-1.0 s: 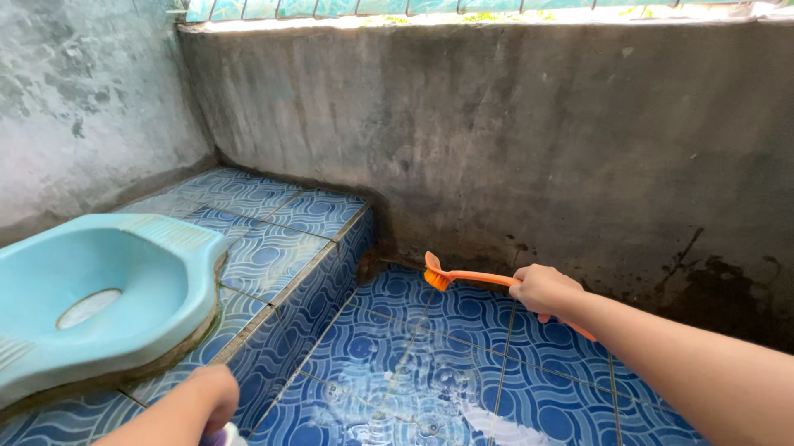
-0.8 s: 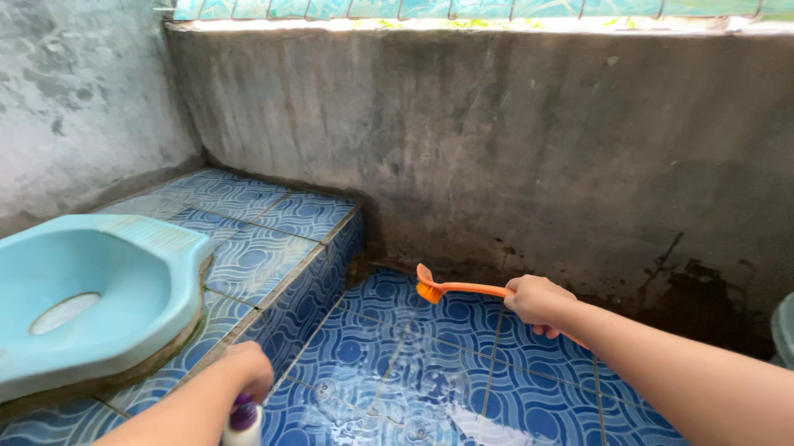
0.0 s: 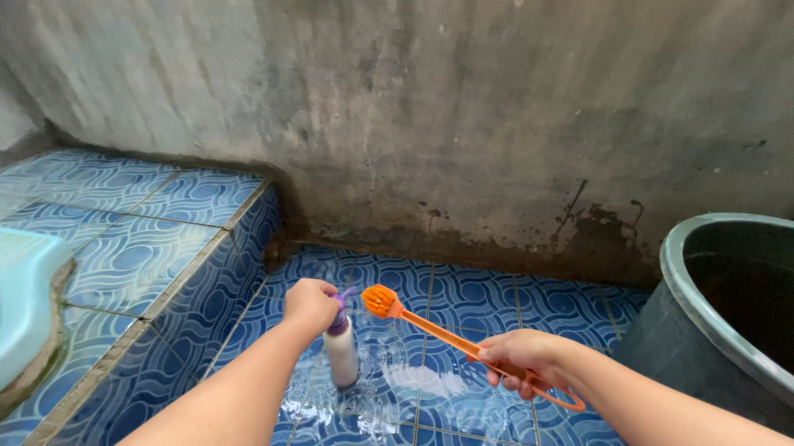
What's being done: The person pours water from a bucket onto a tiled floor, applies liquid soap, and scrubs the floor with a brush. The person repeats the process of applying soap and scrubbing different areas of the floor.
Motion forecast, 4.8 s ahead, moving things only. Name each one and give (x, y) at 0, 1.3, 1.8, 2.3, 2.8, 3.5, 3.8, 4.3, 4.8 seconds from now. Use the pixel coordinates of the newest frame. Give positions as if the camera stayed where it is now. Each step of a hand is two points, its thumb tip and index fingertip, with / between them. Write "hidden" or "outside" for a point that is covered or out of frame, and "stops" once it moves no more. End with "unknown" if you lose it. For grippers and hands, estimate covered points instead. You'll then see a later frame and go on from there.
orange long-handled scrub brush: (463, 346) (470, 355) (551, 359) (509, 367) (496, 353) (586, 332) (473, 336) (465, 304) (468, 293)
white soap bottle with purple pump: (341, 342) (340, 338) (280, 327) (278, 309) stops
left hand: (337, 304)/(333, 292) (340, 305)/(337, 297) (277, 296)/(261, 285) (367, 301)/(368, 262) (402, 316)/(397, 279) (390, 322)/(386, 291) (383, 329)/(381, 295) (375, 329)/(372, 297) (367, 333)/(364, 302)
right hand: (480, 352)/(472, 363) (473, 366)/(471, 358) (565, 378)/(544, 350) (539, 394)/(510, 368) (524, 381)/(499, 352) (577, 335)/(575, 329) (493, 350)/(483, 338) (475, 310)/(462, 295) (474, 299)/(464, 286)

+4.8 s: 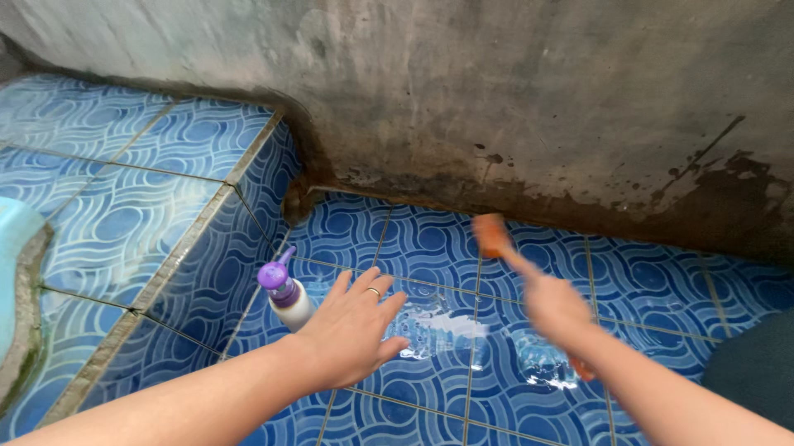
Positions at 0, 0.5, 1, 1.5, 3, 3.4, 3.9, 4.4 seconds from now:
orange long-handled scrub brush: (531, 275) (547, 310) (566, 318) (589, 304) (533, 313) (537, 308) (582, 297) (615, 303)
left hand: (403, 345)/(399, 297) (391, 352)/(395, 299) (411, 353)/(412, 301) (409, 351)/(410, 302) (371, 365)/(386, 315) (374, 370)/(388, 318) (380, 366)/(393, 313) (399, 351)/(399, 298)
right hand: (539, 286)/(524, 265) (552, 316)/(558, 337) (572, 332)/(573, 342) (592, 315)/(584, 298) (549, 325)/(518, 283) (555, 320)/(529, 283) (593, 308)/(564, 275) (610, 319)/(597, 287)

